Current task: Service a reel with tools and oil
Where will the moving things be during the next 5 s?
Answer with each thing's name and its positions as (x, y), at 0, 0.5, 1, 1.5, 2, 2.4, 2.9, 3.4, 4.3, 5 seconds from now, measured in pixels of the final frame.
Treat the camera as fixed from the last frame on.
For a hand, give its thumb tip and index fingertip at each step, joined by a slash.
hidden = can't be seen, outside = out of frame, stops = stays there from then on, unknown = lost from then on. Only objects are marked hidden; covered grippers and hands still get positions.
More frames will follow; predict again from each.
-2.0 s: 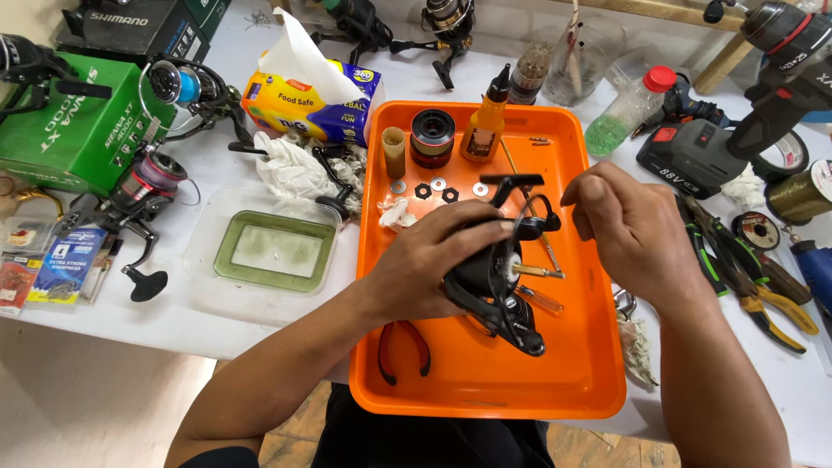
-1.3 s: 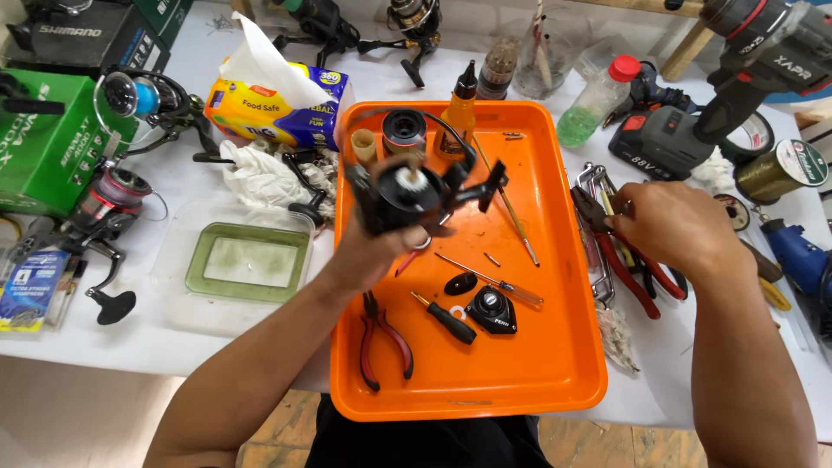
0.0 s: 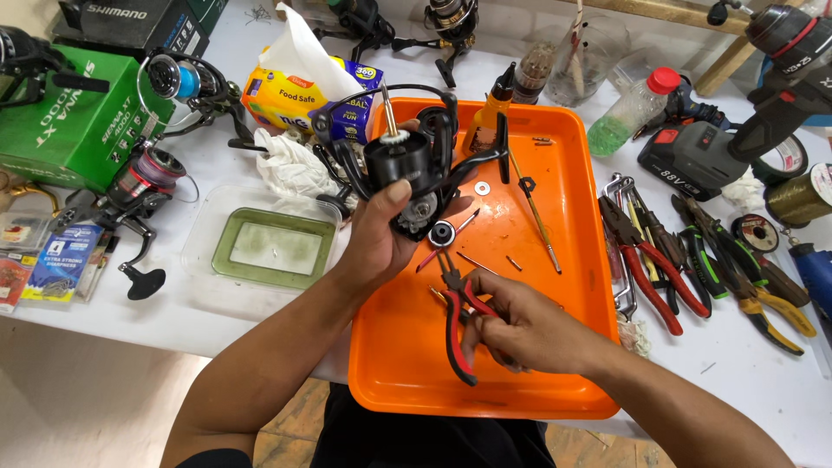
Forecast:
black spinning reel body: (408, 179) (411, 185) (421, 192) (423, 192) (416, 188) (420, 184) (446, 209) (470, 225) (462, 225) (457, 222)
small red-handled needle-nose pliers: (459, 306) (449, 298) (449, 290) (454, 295) (462, 319) (436, 337) (436, 346) stops
metal reel main shaft with white gear: (390, 121) (409, 145) (422, 160) (424, 161) (418, 155) (406, 121) (455, 157) (485, 199) (484, 175) (480, 171)
left hand: (411, 187)/(420, 137) (428, 216)/(412, 139) (455, 232)/(436, 155) (459, 234)/(422, 135) (435, 222)/(422, 148) (412, 173)/(454, 167) (448, 217)/(472, 188) (471, 262)/(490, 203) (463, 242)/(488, 209) (458, 227)/(491, 199)
right hand: (486, 335)/(458, 318) (480, 315)/(446, 310) (470, 309)/(436, 294) (471, 316)/(437, 305) (489, 340)/(464, 341) (457, 359)/(465, 353) (492, 292)/(491, 281) (495, 184)/(496, 190) (494, 150)/(499, 159) (491, 135)/(490, 149)

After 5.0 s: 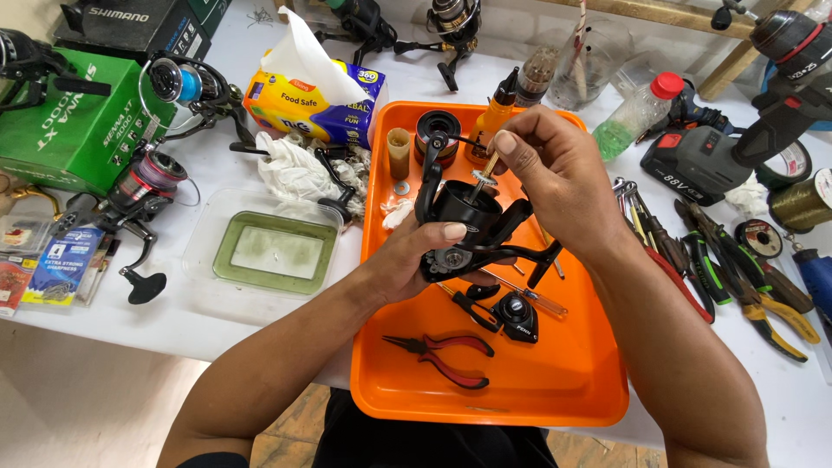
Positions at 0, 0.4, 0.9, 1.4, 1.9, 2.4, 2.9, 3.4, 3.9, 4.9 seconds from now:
black spinning reel body: (463, 227) (460, 225) (464, 226) (470, 217) (474, 215) (474, 221) (462, 218) (415, 180) (428, 183) (429, 198)
metal reel main shaft with white gear: (486, 177) (479, 171) (478, 176) (494, 164) (507, 164) (516, 159) (602, 120) (547, 215) (477, 263) (481, 255)
left hand: (464, 234)/(496, 205) (462, 232)/(497, 201) (468, 225)/(488, 212) (461, 215)/(487, 199) (444, 254)/(479, 186) (459, 241)/(479, 196) (468, 222)/(477, 209) (412, 184)/(430, 160) (443, 223)/(424, 152) (453, 256)/(424, 151)
right hand: (497, 141)/(496, 154) (501, 131)/(491, 145) (493, 149)/(493, 168) (514, 134)/(507, 154) (523, 134)/(512, 154) (544, 120)/(532, 138) (687, 68)/(663, 91) (586, 218)/(578, 217) (513, 258)/(505, 251) (513, 262)/(509, 254)

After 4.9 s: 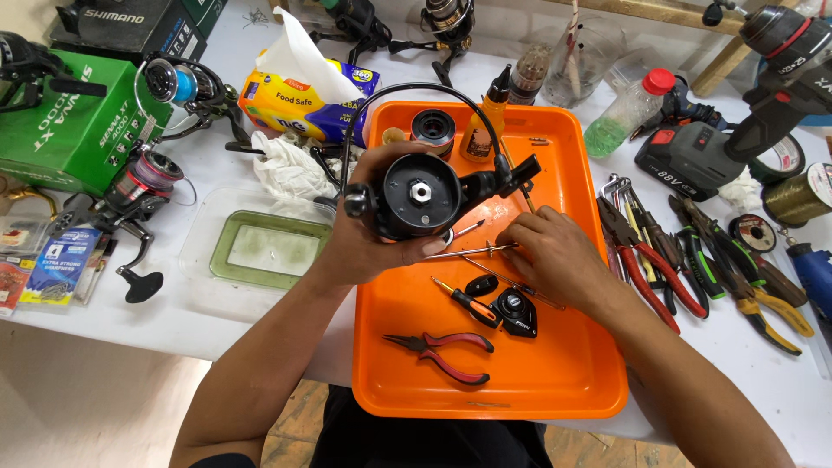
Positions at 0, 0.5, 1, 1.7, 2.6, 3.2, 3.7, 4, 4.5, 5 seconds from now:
black spinning reel body: (420, 196) (418, 212) (423, 230) (414, 209) (420, 209) (418, 209) (429, 221) (438, 233) (443, 233) (446, 245)
left hand: (444, 253)/(414, 150) (446, 270)/(421, 170) (447, 273)/(431, 190) (436, 255)/(411, 167) (436, 261)/(419, 170) (439, 258)/(416, 171) (441, 266)/(436, 185) (452, 279)/(449, 193) (459, 285)/(456, 199) (456, 292)/(461, 211)
right hand: (507, 259)/(503, 252) (439, 252)/(433, 247) (426, 247)/(404, 242) (401, 281)/(403, 291) (407, 294)/(412, 276) (403, 297)/(413, 287) (478, 238)/(481, 240) (459, 219)/(476, 215) (465, 214)/(487, 218) (471, 261)/(489, 232)

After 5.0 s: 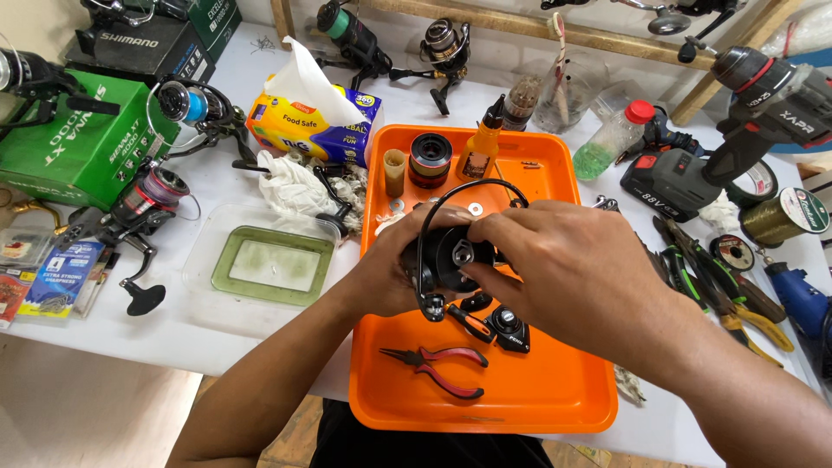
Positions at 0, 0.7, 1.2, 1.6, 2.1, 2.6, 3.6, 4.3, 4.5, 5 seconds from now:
black spinning reel body: (447, 257) (448, 261) (449, 261) (450, 261) (454, 264) (463, 274) (442, 216) (447, 248) (457, 253) (460, 253)
left hand: (457, 302)/(462, 226) (462, 304)/(468, 230) (467, 294)/(466, 230) (468, 290)/(465, 230) (468, 298)/(472, 238) (469, 310)/(476, 249) (463, 256)/(428, 179) (450, 271)/(428, 235) (459, 280)/(442, 243) (461, 262)/(448, 239)
right hand: (471, 273)/(488, 246) (497, 261)/(488, 264) (467, 274)/(479, 253) (468, 271)/(470, 248) (483, 267)/(475, 258) (495, 285)/(538, 222) (493, 241)/(498, 229) (510, 288)/(554, 254) (467, 276)/(484, 250) (470, 277)/(486, 253)

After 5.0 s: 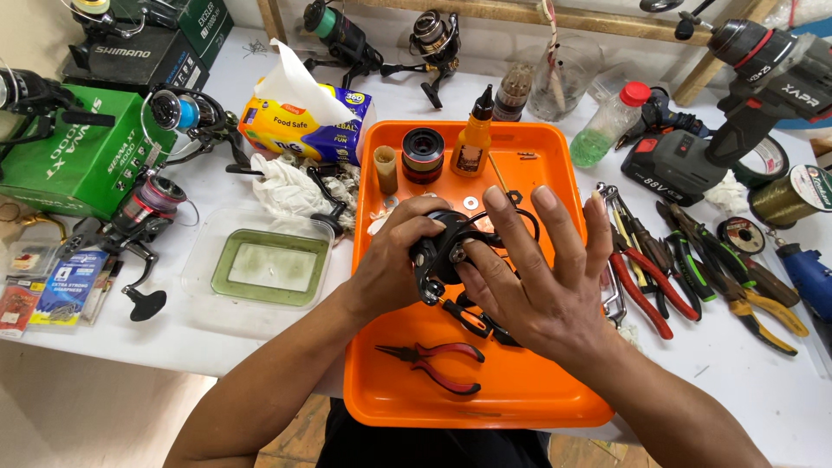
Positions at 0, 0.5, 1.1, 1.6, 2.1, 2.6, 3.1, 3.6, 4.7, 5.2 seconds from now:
black spinning reel body: (449, 248) (448, 250) (449, 250) (450, 251) (451, 253) (455, 252) (455, 253) (454, 252) (451, 255) (401, 200)
left hand: (452, 257)/(436, 235) (455, 262)/(439, 237) (456, 258)/(438, 237) (457, 259)/(441, 237) (458, 262)/(442, 239) (461, 263)/(448, 237) (462, 265)/(446, 239) (460, 266)/(442, 240) (460, 287)/(432, 225) (441, 236)/(383, 183)
right hand: (456, 272)/(472, 247) (457, 278)/(474, 248) (457, 273)/(473, 252) (460, 281)/(474, 250) (460, 278)/(486, 258) (461, 273)/(489, 256) (462, 265)/(484, 255) (462, 266)/(485, 256) (457, 280)/(477, 257) (518, 216)/(520, 207)

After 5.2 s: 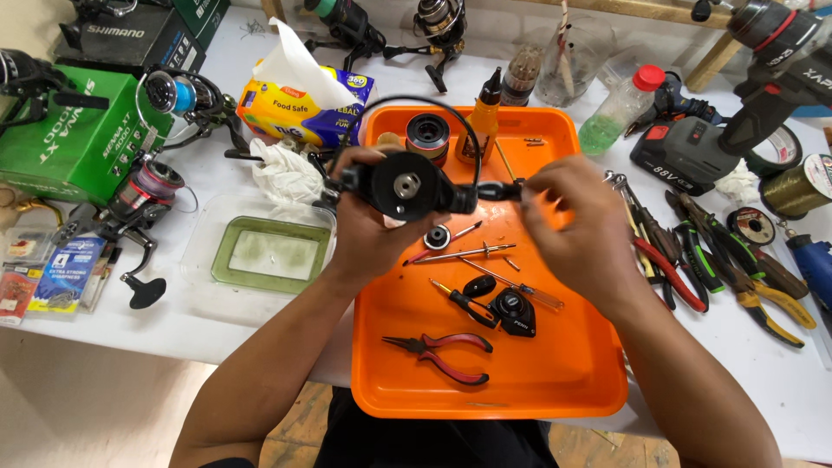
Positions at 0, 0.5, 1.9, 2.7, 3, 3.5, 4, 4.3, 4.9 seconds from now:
black spinning reel body: (406, 186) (386, 173) (394, 190) (454, 241) (461, 251) (463, 252) (465, 253) stops
left hand: (447, 223)/(387, 168) (435, 206)/(364, 158) (434, 216)/(357, 166) (466, 268)/(433, 218) (468, 264)/(450, 234) (470, 266)/(449, 231) (472, 266)/(450, 234) stops
right hand: (526, 203)/(528, 194) (430, 266)/(428, 260) (416, 269)/(432, 269) (488, 242)/(490, 247) (480, 249)/(484, 246) (483, 250)/(484, 248) (485, 247)/(500, 246) (482, 251)/(503, 255) (496, 243)/(501, 247)

